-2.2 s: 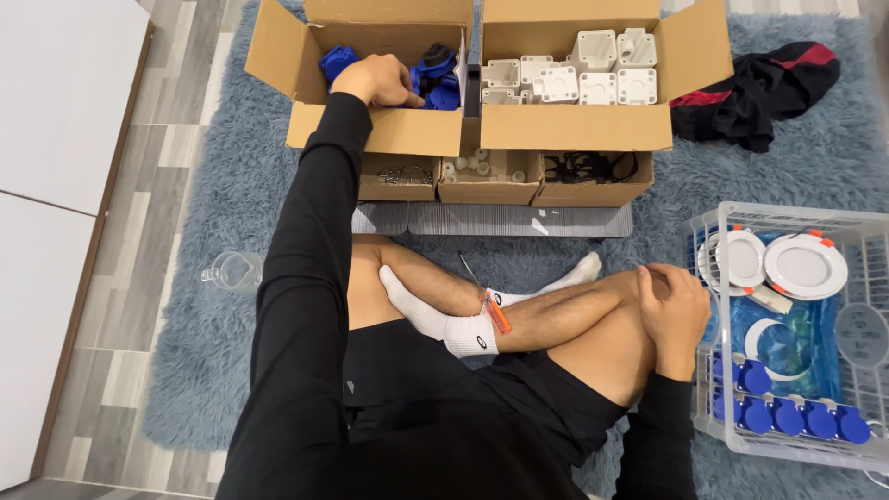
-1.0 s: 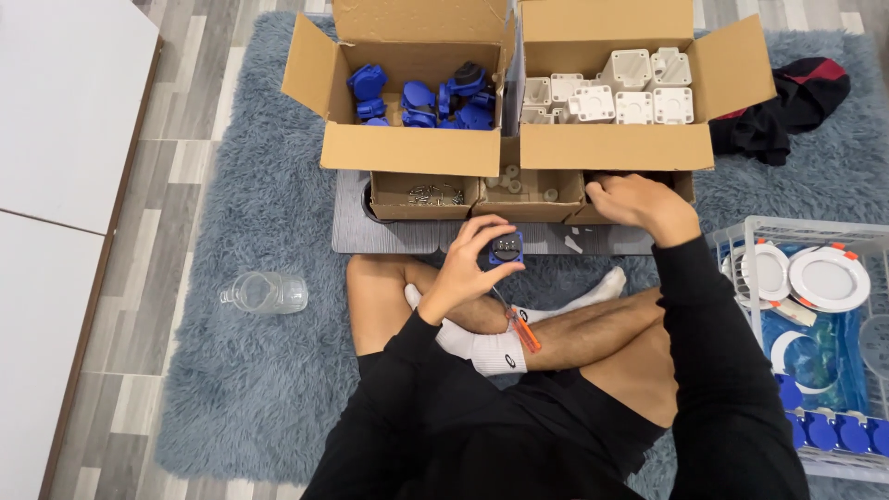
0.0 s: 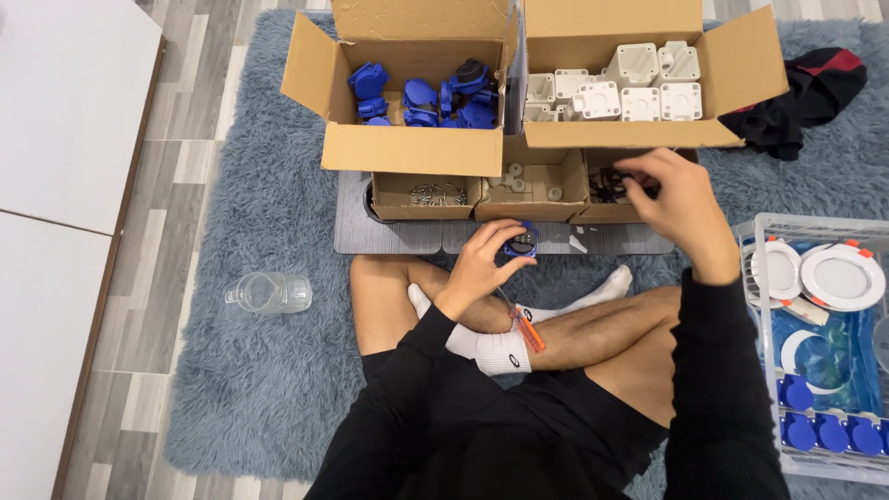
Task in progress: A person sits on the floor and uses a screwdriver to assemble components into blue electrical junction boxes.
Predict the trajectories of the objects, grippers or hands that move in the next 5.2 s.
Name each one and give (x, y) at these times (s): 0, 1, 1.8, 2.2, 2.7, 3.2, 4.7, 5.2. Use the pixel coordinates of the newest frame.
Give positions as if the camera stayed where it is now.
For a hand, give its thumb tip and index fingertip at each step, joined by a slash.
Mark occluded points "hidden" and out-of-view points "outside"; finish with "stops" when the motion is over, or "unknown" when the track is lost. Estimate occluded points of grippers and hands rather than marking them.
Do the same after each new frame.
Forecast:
black rubber gasket: (621, 181) (539, 264) (535, 279) (537, 284) (537, 255) (533, 245) (529, 251) (528, 252)
left hand: (533, 261)/(525, 230) (524, 283)/(531, 284) (520, 282)/(523, 283) (518, 281)/(524, 282) (519, 272)/(527, 273) (519, 253)/(526, 253) (524, 272)/(517, 263) (526, 273)/(513, 253)
right hand: (631, 187)/(622, 169) (555, 265)/(555, 247) (550, 288)/(547, 284) (550, 286)/(549, 282) (550, 271)/(550, 269) (545, 255)/(546, 253) (542, 266)/(540, 264) (541, 268)/(538, 267)

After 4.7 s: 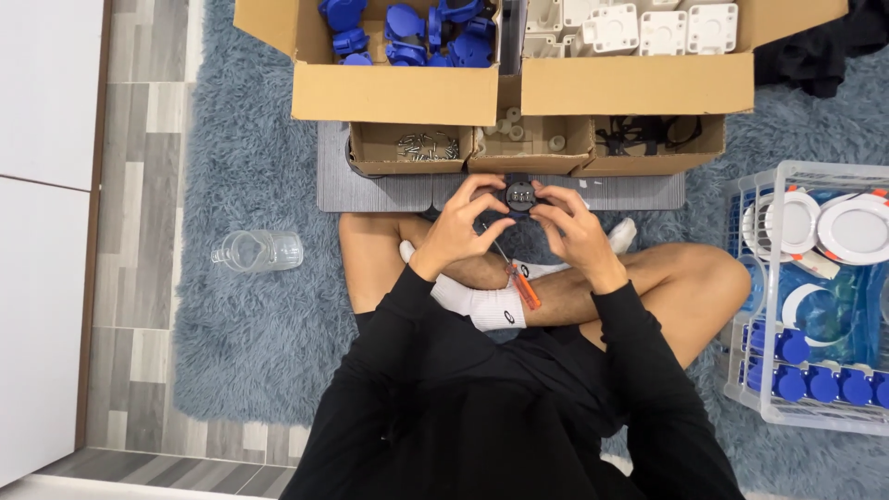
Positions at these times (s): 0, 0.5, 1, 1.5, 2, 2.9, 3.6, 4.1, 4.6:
blue socket with flip lid: (520, 196) (519, 198) (517, 204) (525, 219) (526, 228) (513, 238) (479, 239) (479, 251) (475, 251)
black rubber gasket: (520, 194) (519, 195) (517, 198) (524, 208) (524, 215) (513, 227) (482, 235) hidden hidden
white junction box housing: (613, 28) (613, 28) (613, 28) (613, 28) (613, 28) (613, 28) (618, 19) (620, 15) outside
left hand: (513, 219)/(505, 209) (515, 218)/(501, 197) (514, 221)/(502, 193) (516, 230)/(522, 204) (519, 238)/(519, 207) (500, 230)/(499, 223) (463, 231)/(481, 212) (475, 246)/(482, 218) (478, 256)/(477, 220)
right hand: (534, 210)/(531, 209) (533, 212)/(529, 211) (531, 217)/(529, 215) (544, 206)/(541, 201) (541, 211)/(542, 210) (528, 224)/(530, 219) (524, 203)/(523, 195) (607, 24)/(610, 1) (621, 27)/outside

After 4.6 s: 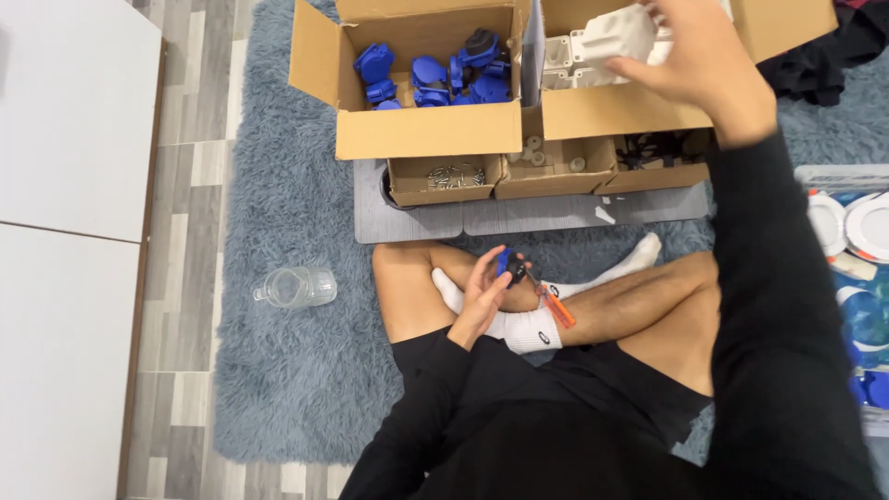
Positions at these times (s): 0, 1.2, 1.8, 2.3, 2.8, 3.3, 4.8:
blue socket with flip lid: (510, 267) (555, 299) (536, 307) (495, 298) (495, 301) (499, 304) (491, 290)
white junction box housing: (618, 39) (582, 297) (562, 303) (517, 293) (517, 296) (519, 298) (512, 285)
left hand: (509, 279)/(504, 247) (566, 319)/(549, 291) (545, 308)/(537, 266) (502, 291)/(510, 267) (510, 303)/(511, 274) (513, 303)/(512, 278) (500, 280)/(504, 262)
right hand: (618, 66)/(640, 4) (573, 323)/(587, 287) (555, 329)/(569, 296) (543, 273)/(549, 246) (517, 130)/(530, 128) (514, 157)/(528, 159) (525, 283)/(527, 272)

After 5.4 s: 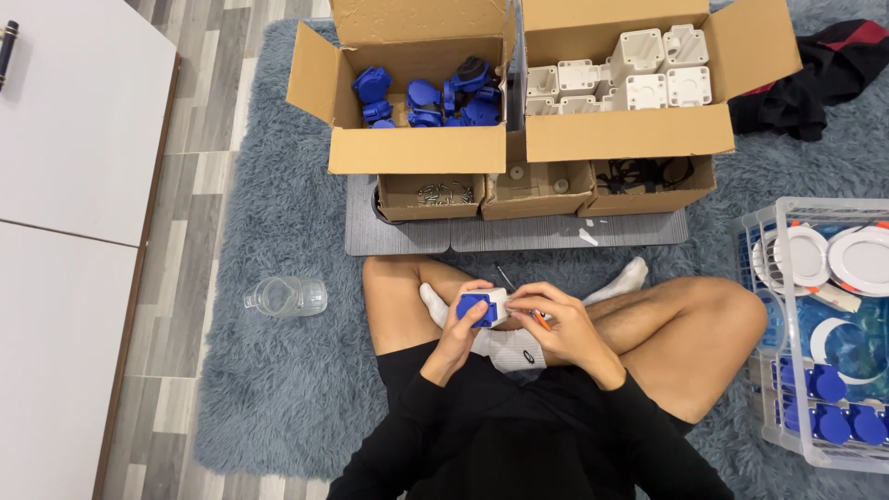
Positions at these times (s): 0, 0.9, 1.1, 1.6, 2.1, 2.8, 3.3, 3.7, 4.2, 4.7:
blue socket with flip lid: (475, 310) (509, 314) (522, 320) (509, 290) (515, 227) (522, 225) (513, 229) stops
white junction box housing: (496, 306) (510, 294) (520, 297) (516, 274) (515, 231) (521, 232) (508, 236) stops
orange-handled screwdriver: (536, 315) (536, 315) (536, 315) (536, 315) (532, 305) (564, 301) (590, 273) (464, 215) (423, 184) (437, 184)
left hand: (485, 300)/(490, 283) (536, 322)/(514, 282) (544, 329)/(522, 286) (534, 302)/(517, 261) (531, 242)/(509, 204) (541, 245)/(513, 207) (502, 271)/(479, 253) (502, 292)/(495, 280) (504, 294)/(496, 284) (506, 297)/(499, 287)
right hand: (514, 315)/(507, 308) (535, 300)/(532, 303) (544, 296)/(536, 310) (542, 294)/(536, 320) (527, 350)/(532, 322) (577, 306)/(586, 290) (678, 282)/(703, 261) (567, 221)/(595, 208) (492, 203)/(505, 189) (498, 207)/(512, 194)

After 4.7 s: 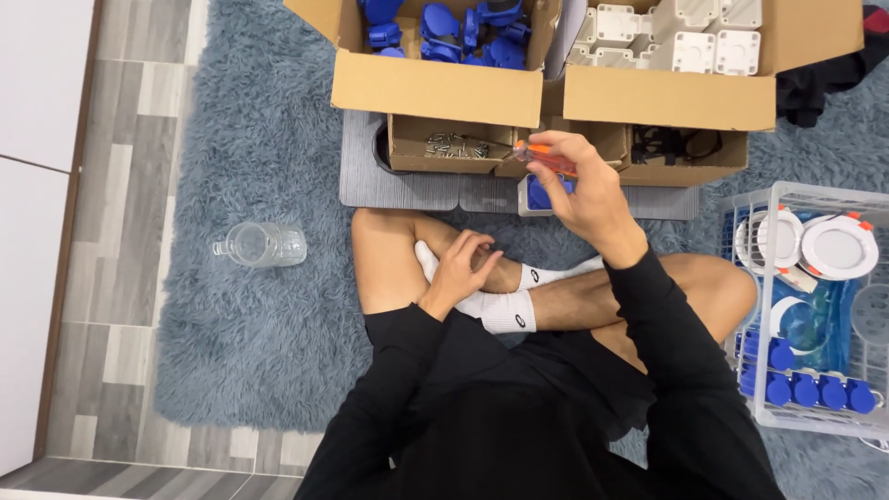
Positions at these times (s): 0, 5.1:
left hand: (501, 254)/(494, 243) (352, 304)/(344, 285)

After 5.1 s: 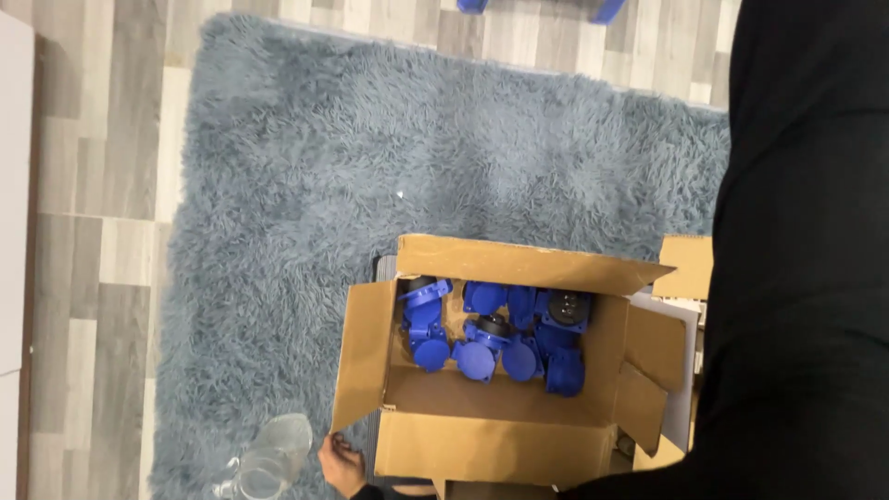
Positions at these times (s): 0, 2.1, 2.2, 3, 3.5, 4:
orange-handled screwdriver: hidden outside outside outside (658, 457) (658, 446)
small metal screw: hidden hidden hidden hidden (546, 473) (539, 440)
left hand: (339, 446)/(329, 430) (334, 491)/(325, 487) outside outside (541, 479)/(540, 474) (528, 439)/(533, 432)

